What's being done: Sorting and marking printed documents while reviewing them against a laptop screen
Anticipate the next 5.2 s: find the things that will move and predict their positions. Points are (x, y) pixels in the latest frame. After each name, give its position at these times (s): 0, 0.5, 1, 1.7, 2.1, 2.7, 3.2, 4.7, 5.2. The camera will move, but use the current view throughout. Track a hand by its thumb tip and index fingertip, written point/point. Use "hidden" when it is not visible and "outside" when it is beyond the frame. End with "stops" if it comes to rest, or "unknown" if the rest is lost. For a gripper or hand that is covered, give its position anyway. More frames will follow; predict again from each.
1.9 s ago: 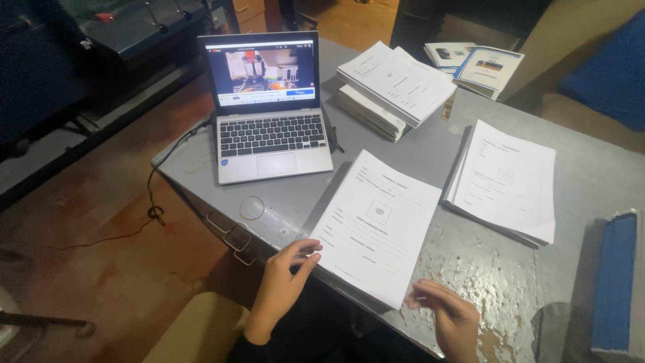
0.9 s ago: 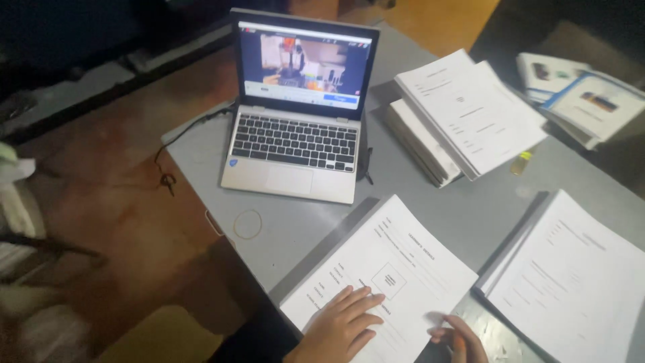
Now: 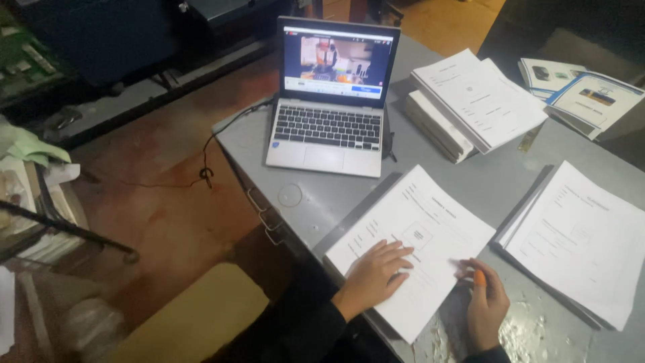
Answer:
left hand: (406, 275)/(410, 269) (407, 276)/(410, 271) (406, 277)/(410, 272) (407, 276)/(410, 272) (407, 276)/(410, 271) (407, 276)/(411, 271) (407, 276)/(411, 271) (406, 323)/(410, 277) (398, 314)/(406, 283)
right hand: (480, 270)/(470, 263) (478, 272)/(468, 264) (478, 273)/(466, 263) (477, 272)/(466, 263) (478, 273)/(466, 263) (477, 272)/(466, 262) (477, 272)/(466, 263) (409, 309)/(404, 294) (403, 324)/(403, 308)

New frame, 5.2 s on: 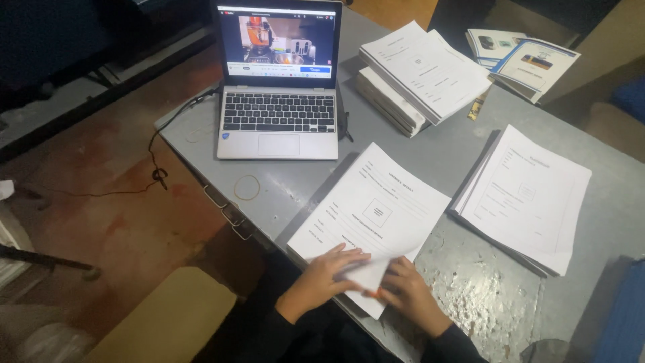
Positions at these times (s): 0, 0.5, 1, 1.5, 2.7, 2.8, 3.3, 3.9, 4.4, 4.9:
left hand: (361, 289)/(368, 258) (348, 267)/(361, 251) (332, 274)/(366, 251) (332, 279)/(368, 258) (332, 277)/(367, 254) (345, 272)/(367, 249) (344, 276)/(367, 253) (336, 282)/(366, 250) (356, 295)/(367, 254) (340, 271)/(366, 249)
right hand: (368, 297)/(368, 282) (380, 310)/(378, 290) (383, 294)/(387, 288) (376, 287)/(379, 279) (379, 286)/(383, 278) (382, 298)/(383, 287) (383, 279)/(384, 273) (382, 276)/(386, 270) (373, 279)/(370, 262) (367, 304)/(377, 285)

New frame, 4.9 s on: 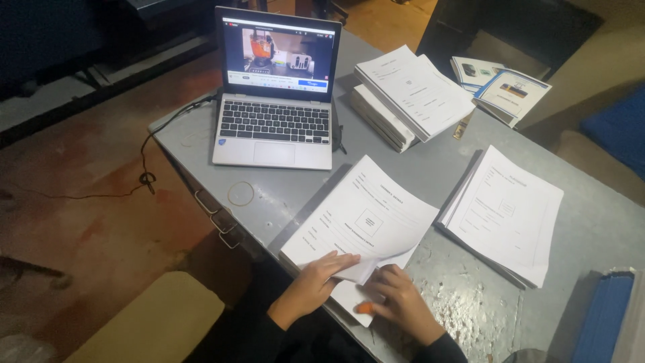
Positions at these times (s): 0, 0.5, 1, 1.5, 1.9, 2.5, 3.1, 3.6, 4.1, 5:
set of white printed form sheets: (362, 228) (360, 229) (360, 229) (360, 231) (361, 227) (361, 226) (360, 225) (359, 229) (358, 214) (356, 206)
left hand: (333, 279)/(360, 258) (323, 286)/(359, 261) (323, 287)/(360, 263) (348, 304)/(360, 262) (330, 280)/(360, 259) (347, 287)/(359, 259) (335, 279)/(359, 256) (325, 283)/(357, 260) (326, 254)/(325, 264) (309, 242)/(320, 239)
right hand: (359, 313)/(368, 294) (368, 311)/(370, 296) (368, 293)/(376, 285) (366, 286)/(366, 271) (359, 313)/(362, 286) (361, 308)/(366, 286) (363, 312)/(368, 290) (380, 287)/(380, 279) (362, 311)/(362, 291) (385, 289)/(379, 281)

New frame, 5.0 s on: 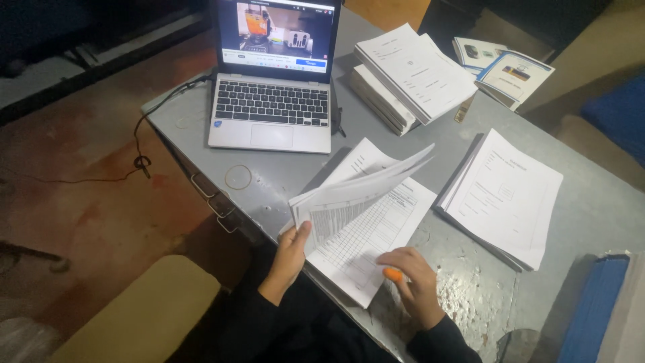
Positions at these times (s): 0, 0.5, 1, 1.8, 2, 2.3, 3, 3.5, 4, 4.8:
set of white printed form sheets: (357, 189) (360, 208) (360, 211) (360, 215) (358, 206) (360, 217) (359, 215) (359, 209) (358, 204) (360, 210)
left hand: (309, 224)/(320, 222) (332, 259)/(356, 238) (340, 262)/(356, 242) (326, 273)/(357, 246) (332, 244)/(335, 236) (336, 280)/(358, 247) (334, 277)/(356, 247) (336, 249)/(345, 237) (332, 240)/(332, 249) (343, 259)/(356, 246)
right hand: (385, 271)/(378, 263) (376, 283)/(370, 253) (362, 274)/(364, 265) (372, 272)/(376, 265) (370, 295)/(375, 273) (367, 272)/(364, 257) (366, 270)/(364, 255) (358, 291)/(356, 266) (369, 284)/(371, 269) (357, 289)/(358, 272)

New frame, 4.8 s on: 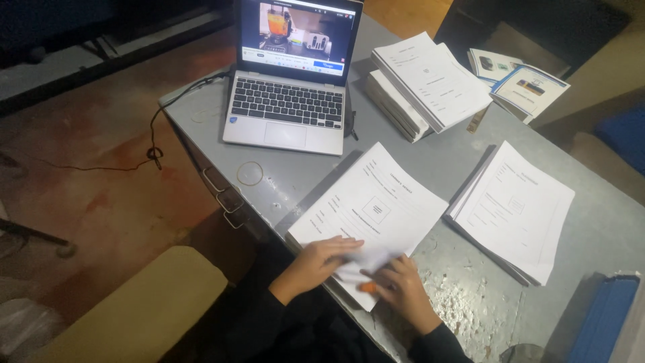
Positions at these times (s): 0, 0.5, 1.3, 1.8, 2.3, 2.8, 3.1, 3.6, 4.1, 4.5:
left hand: (350, 261)/(364, 249) (346, 276)/(367, 251) (354, 260)/(364, 246) (355, 261)/(368, 247) (355, 262)/(368, 249) (327, 268)/(362, 247) (342, 248)/(343, 236) (332, 266)/(361, 246) (342, 281)/(363, 249) (344, 256)/(359, 240)
right hand: (361, 293)/(364, 276) (375, 274)/(375, 262) (370, 273)/(365, 268) (370, 272)/(366, 267) (367, 273)/(365, 267) (376, 268)/(373, 257) (381, 280)/(376, 269) (379, 272)/(383, 269) (375, 271)/(372, 261) (364, 299)/(360, 271)

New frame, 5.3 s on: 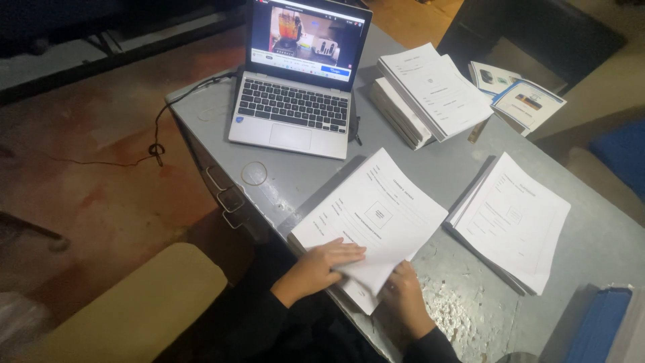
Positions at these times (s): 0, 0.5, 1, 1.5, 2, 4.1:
set of white printed form sheets: (371, 223) (374, 215) (371, 220) (373, 211) (372, 214) outside
left hand: (341, 275)/(366, 254) (351, 256)/(350, 239) (322, 267)/(361, 249) (340, 240)/(344, 236) (349, 253)/(353, 253) (454, 344)/(465, 348)
right hand: (372, 282)/(372, 269) (362, 301)/(362, 274) (376, 272)/(379, 265) (408, 258)/(385, 257) (368, 290)/(399, 240) unknown

